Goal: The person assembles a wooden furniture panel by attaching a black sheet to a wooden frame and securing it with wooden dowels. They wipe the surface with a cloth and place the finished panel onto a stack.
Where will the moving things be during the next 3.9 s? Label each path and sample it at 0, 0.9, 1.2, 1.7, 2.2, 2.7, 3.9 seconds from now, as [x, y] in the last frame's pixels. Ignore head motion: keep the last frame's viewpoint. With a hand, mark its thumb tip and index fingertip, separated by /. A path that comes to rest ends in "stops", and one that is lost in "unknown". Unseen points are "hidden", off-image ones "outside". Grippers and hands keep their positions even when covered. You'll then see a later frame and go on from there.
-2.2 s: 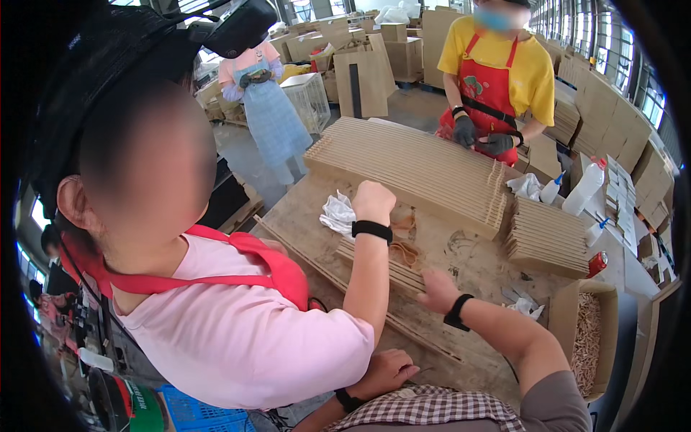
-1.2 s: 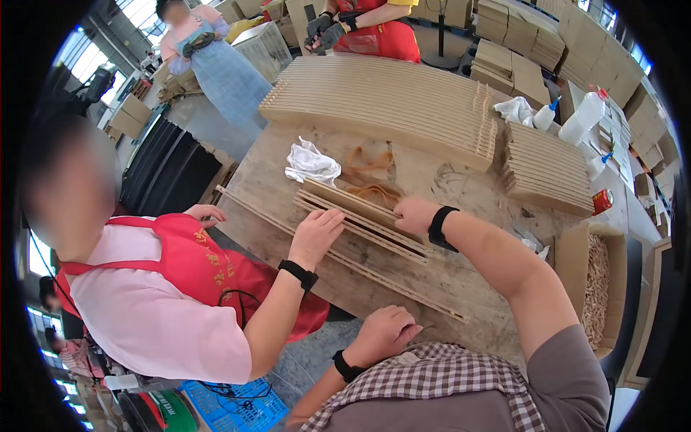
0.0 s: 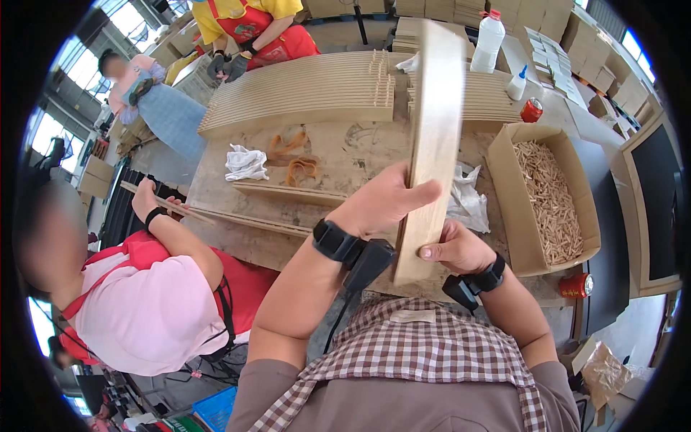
short wooden board: [434, 151] [442, 188] [452, 201] [457, 201] [441, 199] [332, 214] [318, 220]
long grooved wooden board: [265, 227] [280, 228] [278, 228] [279, 228] [284, 226] [280, 234] [280, 234]
left hand: [440, 185]/[442, 166] [369, 250]/[364, 241] [370, 251]/[365, 241] [370, 250]/[365, 240] [372, 252]/[368, 235] [373, 252]/[371, 242] [360, 252]/[357, 239]
right hand: [421, 251]/[406, 232] [397, 252]/[393, 242] [399, 253]/[397, 243] [400, 253]/[398, 244] [396, 252]/[392, 241] [385, 255]/[388, 248] [585, 343]/[579, 350]

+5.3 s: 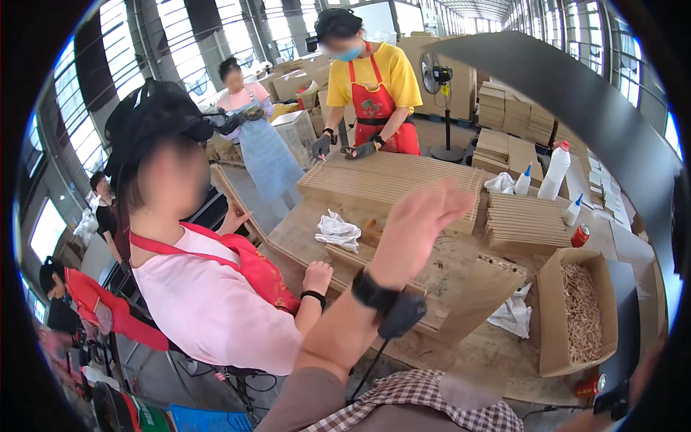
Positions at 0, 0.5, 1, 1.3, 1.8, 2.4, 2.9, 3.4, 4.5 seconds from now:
black sheet: hidden [452, 111] [411, 108] [404, 113] [380, 114] [387, 126] [396, 134] [391, 149] [411, 157]
left hand: [441, 188]/[462, 186] [357, 123]/[369, 110] [282, 143]/[293, 121] [275, 152]/[287, 132] [290, 167]/[300, 146] [302, 183]/[306, 159] [297, 181]/[310, 158] [299, 185]/[305, 161] [287, 217]/[302, 190]

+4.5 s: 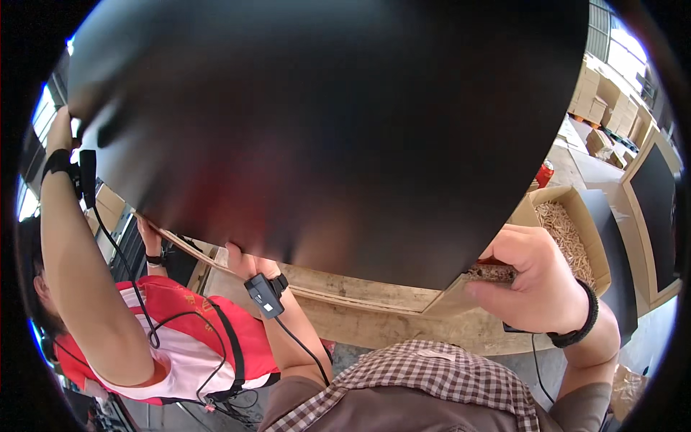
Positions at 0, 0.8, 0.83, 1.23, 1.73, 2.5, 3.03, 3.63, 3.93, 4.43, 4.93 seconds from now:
short wooden board: [459, 296] [448, 292] [448, 292] [444, 293] [454, 295] [456, 299] [500, 286] [474, 323] [469, 333] stops
long grooved wooden board: [329, 302] [329, 302] [329, 302] [329, 302] [329, 302] [329, 302] [329, 302] [329, 302] [310, 318] [317, 310] [313, 312]
black sheet: [329, 146] [351, 186] [352, 191] [337, 246] [318, 265] [280, 270] [223, 298] [224, 303] [319, 295] [327, 283] [326, 289]
left hand: [218, 251]/[223, 216] [272, 281]/[274, 255] [273, 282]/[275, 257] [284, 286]/[290, 265] [307, 299]/[309, 304] [411, 254]/[368, 265] [414, 279]/[370, 282] [377, 323]/[311, 295] [348, 317]/[324, 310] [355, 297]/[332, 295] [352, 303]/[334, 301]
right hand: [477, 286]/[468, 264] [461, 286]/[450, 261] [462, 287]/[450, 260] [463, 287]/[445, 264] [467, 287]/[452, 259] [476, 292]/[451, 253] [467, 317]/[460, 298] [381, 320]/[365, 330] [320, 302]/[311, 302] [332, 298]/[321, 297] [332, 306]/[320, 302]

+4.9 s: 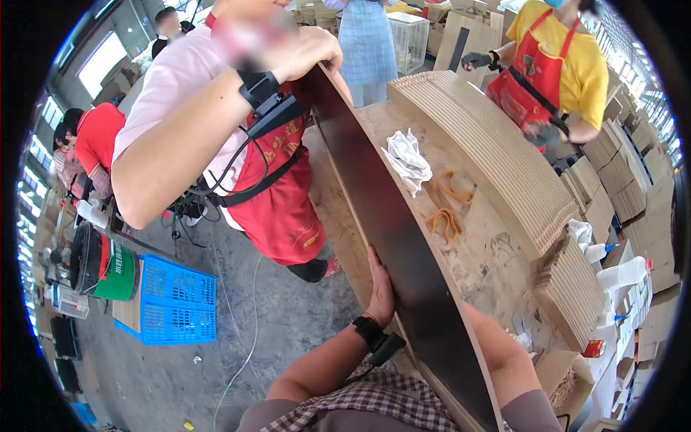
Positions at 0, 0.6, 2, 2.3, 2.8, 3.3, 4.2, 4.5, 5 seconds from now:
short wooden board: [453, 410] [480, 429] [526, 427] outside [538, 431] [515, 395] [517, 391] [516, 396] [518, 399]
long grooved wooden board: [362, 248] [375, 243] [418, 321] [387, 326] [342, 301] [371, 316] [359, 300] [373, 308] [360, 305]
black sheet: [399, 248] [398, 234] [508, 414] [462, 396] [404, 347] [447, 353] [437, 340] [449, 348] [443, 354]
white cloth: [523, 341] [523, 341] [523, 341] [405, 395] [378, 370] [385, 367] [385, 355] [384, 352] [397, 377]
left hand: [399, 276]/[386, 257] [518, 365]/[468, 328] [504, 409]/[544, 399] [529, 404]/[548, 400] [528, 405]/[542, 403] [544, 391]/[565, 377] [544, 391]/[563, 379] [545, 391]/[563, 382] [543, 398]/[566, 388]
right hand: [385, 263]/[377, 248] [438, 385]/[427, 348] [423, 399]/[431, 399] [402, 355]/[417, 350] [408, 349]/[420, 341] [422, 342]/[426, 342] [427, 342]/[429, 349] [432, 342]/[424, 349] [434, 333]/[431, 336]

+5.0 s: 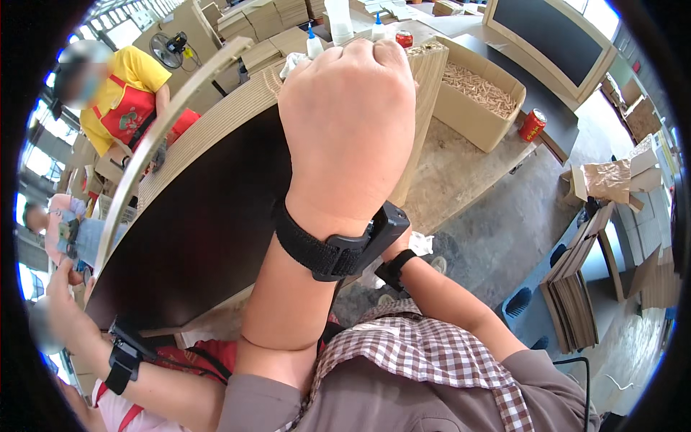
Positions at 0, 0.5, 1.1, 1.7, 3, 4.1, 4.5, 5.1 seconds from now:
short wooden board: [423, 113] [407, 123] [403, 126] [407, 110] [385, 134] [386, 135] [387, 137] [382, 130]
long grooved wooden board: [229, 305] [233, 307] [240, 301] [256, 235] stops
black sheet: [216, 227] [209, 235] [211, 226] [211, 219] [239, 196] stops
long wooden board with dowels: [157, 135] [157, 135] [157, 135] [157, 135] [241, 102] [243, 126] [240, 131] [243, 122]
white cloth: [417, 245] [363, 282] [364, 274] [446, 143] [457, 123] stops
left hand: [389, 83]/[372, 59] [387, 87]/[368, 55] [388, 86]/[370, 59] [382, 104]/[363, 52] [419, 149]/[403, 130] [418, 145]/[406, 122] [417, 145]/[405, 123] [413, 137]/[401, 122]
right hand: [369, 214]/[374, 216] [372, 214]/[371, 223] [373, 210]/[373, 217] [433, 81]/[439, 77] outside/[327, 10] [403, 39]/[364, 34] [404, 47]/[369, 35] [395, 42]/[360, 37]

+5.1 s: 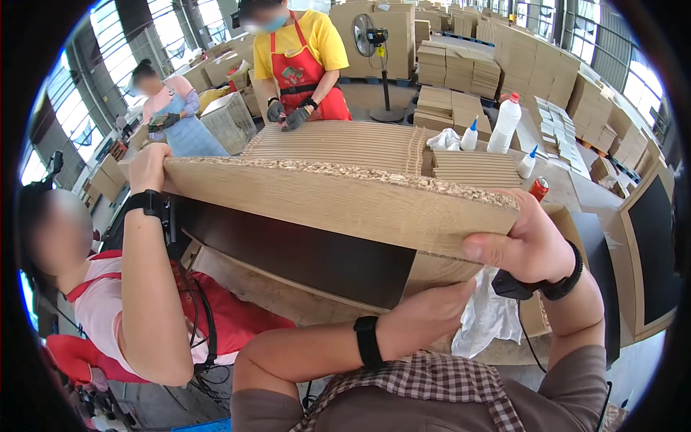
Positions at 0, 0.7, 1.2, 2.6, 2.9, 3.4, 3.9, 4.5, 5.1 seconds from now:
short wooden board: [434, 275] [434, 271] [424, 288] [433, 302] [430, 304] [433, 315] [436, 328] [441, 321] [441, 321]
long grooved wooden board: [281, 283] [281, 283] [281, 283] [364, 247] [340, 239] hidden hidden hidden hidden
black sheet: [297, 254] [297, 254] [297, 254] [324, 259] [310, 250] [295, 261] [265, 284] [295, 281] [295, 281]
long wooden board with dowels: [340, 203] [406, 210] [358, 202] [304, 250] [280, 219] [273, 229] [286, 247] [294, 234] [294, 234]
wide orange rubber band: hidden hidden hidden [326, 237] [325, 243] [483, 234] [520, 325] [486, 283] [455, 280]
left hand: [449, 298]/[451, 282] [465, 195]/[382, 181] [472, 208]/[388, 187] [509, 368]/[435, 322] [515, 358]/[436, 334] [506, 340]/[422, 276] [484, 379]/[431, 261] [476, 298]/[425, 224] [479, 274]/[461, 222]
right hand: [464, 250]/[452, 220] [432, 272]/[431, 238] [424, 267]/[423, 239] [348, 244]/[343, 243] [346, 239]/[344, 238] [489, 251]/[482, 237] [517, 348]/[499, 330] [473, 255]/[461, 234] [436, 243]/[430, 232]

